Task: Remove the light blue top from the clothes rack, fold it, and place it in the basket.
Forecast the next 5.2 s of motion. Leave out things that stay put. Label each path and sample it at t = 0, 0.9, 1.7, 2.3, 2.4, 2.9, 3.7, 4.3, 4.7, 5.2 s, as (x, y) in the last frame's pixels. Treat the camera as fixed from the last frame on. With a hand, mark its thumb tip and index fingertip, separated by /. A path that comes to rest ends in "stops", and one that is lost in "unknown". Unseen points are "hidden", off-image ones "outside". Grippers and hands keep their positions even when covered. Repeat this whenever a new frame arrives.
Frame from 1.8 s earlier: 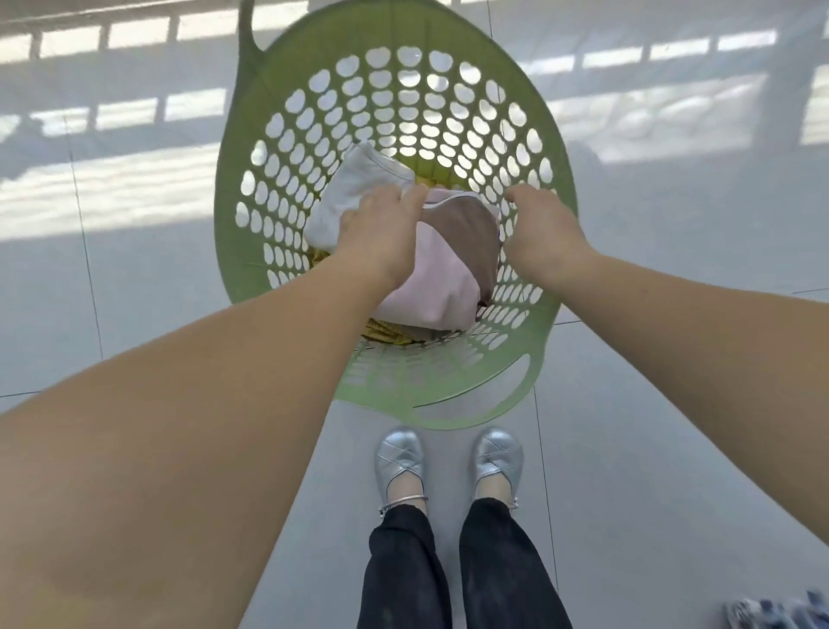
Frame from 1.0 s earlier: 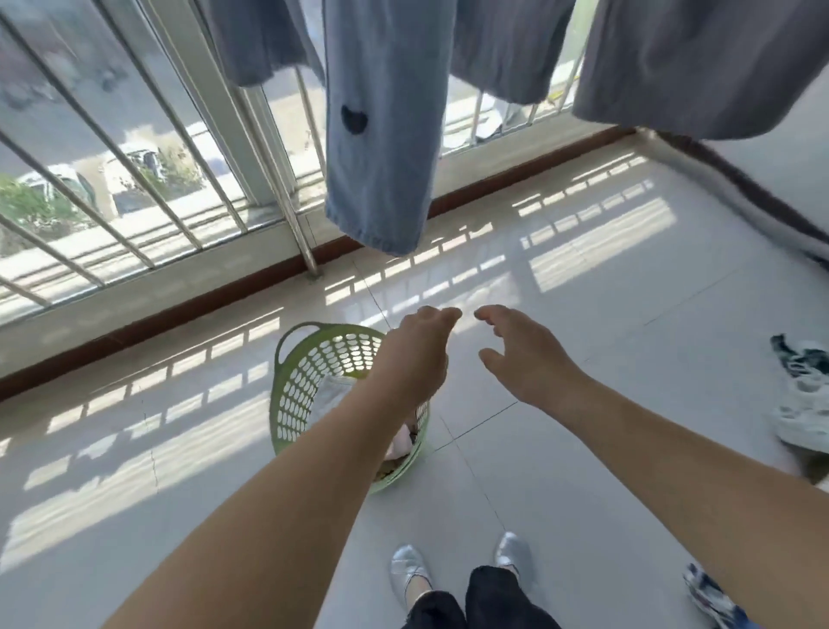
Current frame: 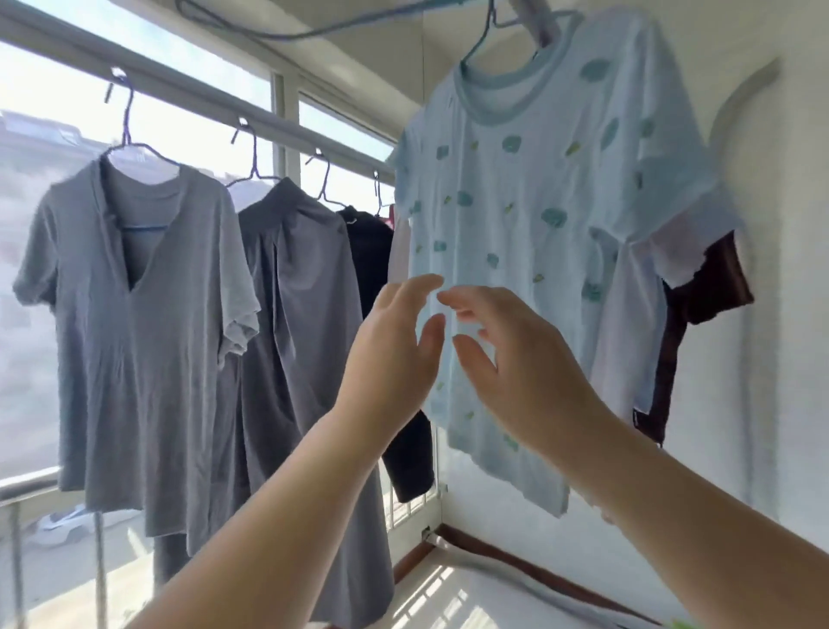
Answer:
light blue patterned top: (531, 246) (534, 235) (510, 238) (518, 236) (522, 241) (537, 249) (414, 492) outside outside outside
blue wire hanger: (492, 26) (501, 32) (496, 51) (511, 54) (513, 51) (497, 66) hidden hidden hidden hidden
left hand: (434, 316)/(444, 277) (465, 64)/(469, 35) (416, 65)/(427, 75) (387, 115)/(398, 131) (396, 124)/(406, 140) (449, 125)/(462, 139) (490, 355)/(473, 362) (366, 553)/(360, 533) outside outside
right hand: (452, 335)/(429, 291) (479, 37)/(474, 20) (506, 52)/(489, 54) (531, 38)/(512, 43) (532, 33)/(515, 37) (524, 62)/(500, 30) (453, 412)/(443, 392) outside outside outside

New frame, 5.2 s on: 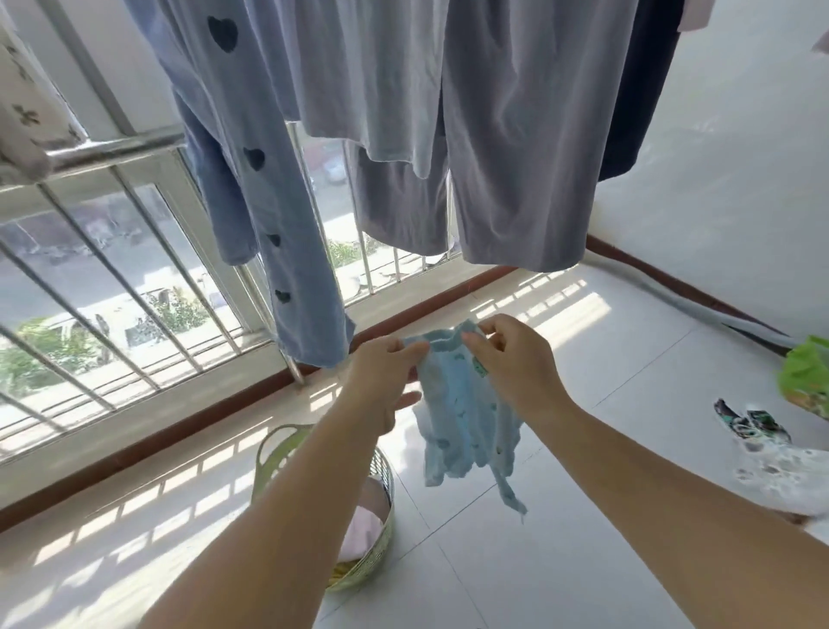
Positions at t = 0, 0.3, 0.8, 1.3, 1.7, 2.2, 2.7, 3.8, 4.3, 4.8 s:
light blue patterned top: (464, 415) (406, 448) (356, 437) (313, 439) (277, 426) (256, 445) (279, 454) (291, 530) (307, 530) (295, 519)
left hand: (429, 345)/(433, 354) (383, 349)/(405, 357) (335, 404)/(334, 357) (304, 389)/(301, 396) (260, 395)/(266, 400) (219, 414)/(231, 408) (237, 442)/(253, 435) (303, 572)/(322, 560) (279, 538)/(278, 527) (302, 516)/(299, 503)
right hand: (463, 323)/(472, 332) (387, 355)/(389, 358) (339, 365)/(324, 367) (365, 350)/(364, 361) (322, 358)/(318, 369) (270, 394)/(258, 385) (286, 415)/(269, 415) (336, 531)/(323, 541) (300, 505)/(287, 500) (318, 502)/(310, 495)

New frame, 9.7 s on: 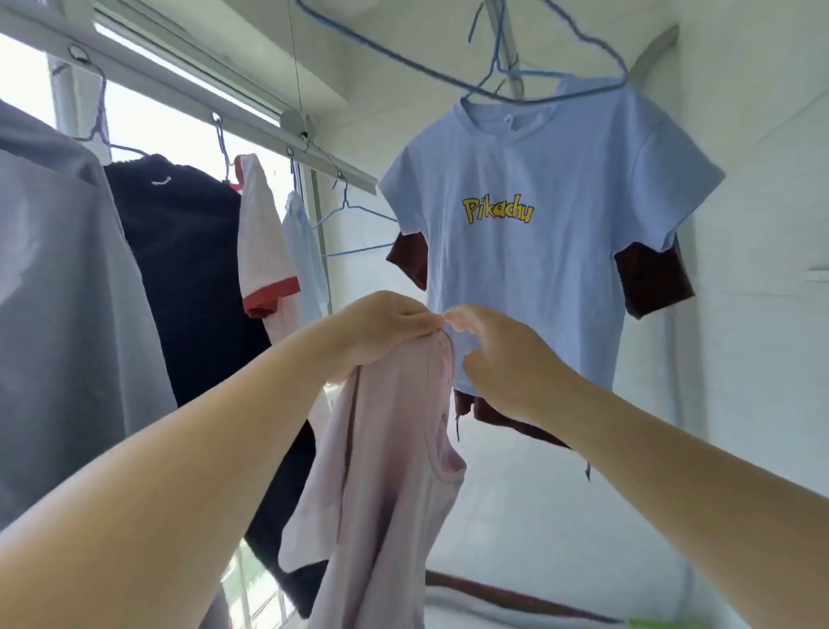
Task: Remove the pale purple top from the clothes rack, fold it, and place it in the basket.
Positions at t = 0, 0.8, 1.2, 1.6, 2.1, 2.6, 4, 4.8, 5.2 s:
pale purple top: (382, 486) outside outside outside outside outside outside hidden hidden
left hand: (442, 319)/(435, 346) (279, 618)/outside outside outside outside outside outside unknown
right hand: (459, 343)/(438, 307) outside outside outside outside outside outside outside unknown

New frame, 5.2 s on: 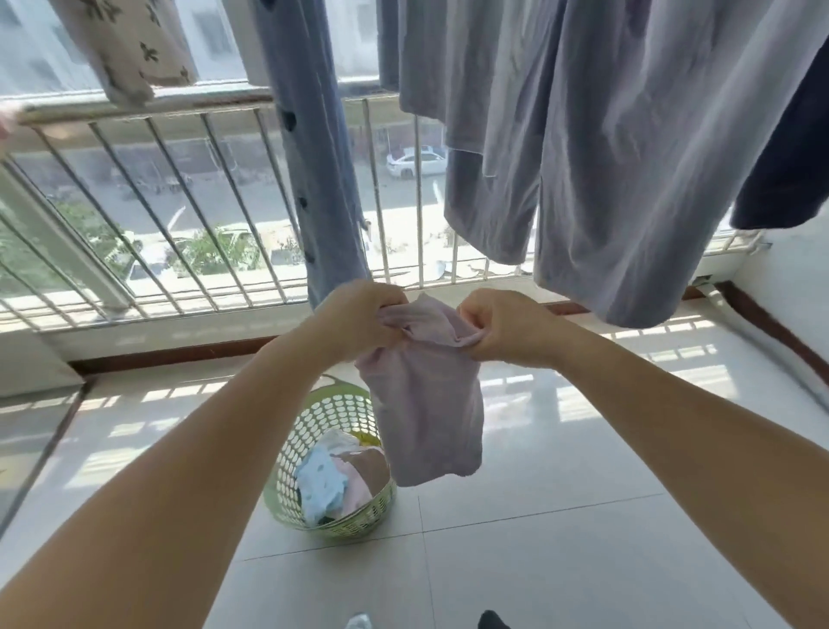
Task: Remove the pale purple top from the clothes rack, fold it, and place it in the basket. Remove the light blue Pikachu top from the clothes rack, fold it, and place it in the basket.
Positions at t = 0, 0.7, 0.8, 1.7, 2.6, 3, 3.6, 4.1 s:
pale purple top: (427, 396) (253, 395) (260, 383) (344, 463) (360, 453) (334, 424) (334, 424) hidden
left hand: (403, 328)/(396, 324) (231, 363)/(231, 362) (242, 357)/(243, 356) (331, 493)/(332, 496) (350, 475)/(360, 447) (342, 440)/(346, 412) (443, 329)/(460, 294) outside
right hand: (464, 350)/(484, 336) (273, 358)/(263, 349) (277, 349)/(269, 345) (366, 490)/(353, 491) (379, 453)/(373, 446) (357, 440)/(352, 419) (453, 344)/(468, 315) outside

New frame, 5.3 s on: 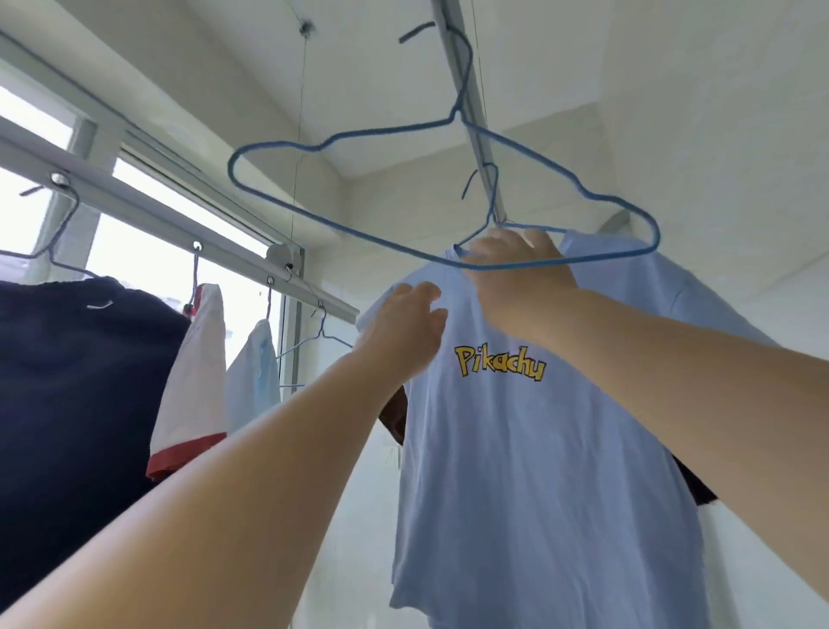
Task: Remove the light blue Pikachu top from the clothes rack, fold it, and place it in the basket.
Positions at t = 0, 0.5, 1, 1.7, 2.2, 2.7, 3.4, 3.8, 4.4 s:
light blue Pikachu top: (551, 434) (551, 434) (578, 410) (549, 399) (551, 422) (572, 509) outside outside hidden
blue wire hanger: (495, 231) (518, 223) (530, 239) (524, 248) (507, 263) (479, 265) hidden hidden hidden
left hand: (438, 307)/(436, 289) (473, 244)/(465, 213) (478, 262)/(479, 248) (423, 269)/(426, 276) (466, 311)/(451, 339) (506, 386)/(496, 389) outside outside unknown
right hand: (488, 268)/(465, 261) (519, 215)/(514, 217) (514, 236)/(501, 225) (521, 244)/(510, 234) (515, 253)/(502, 239) (529, 352)/(516, 340) outside outside outside

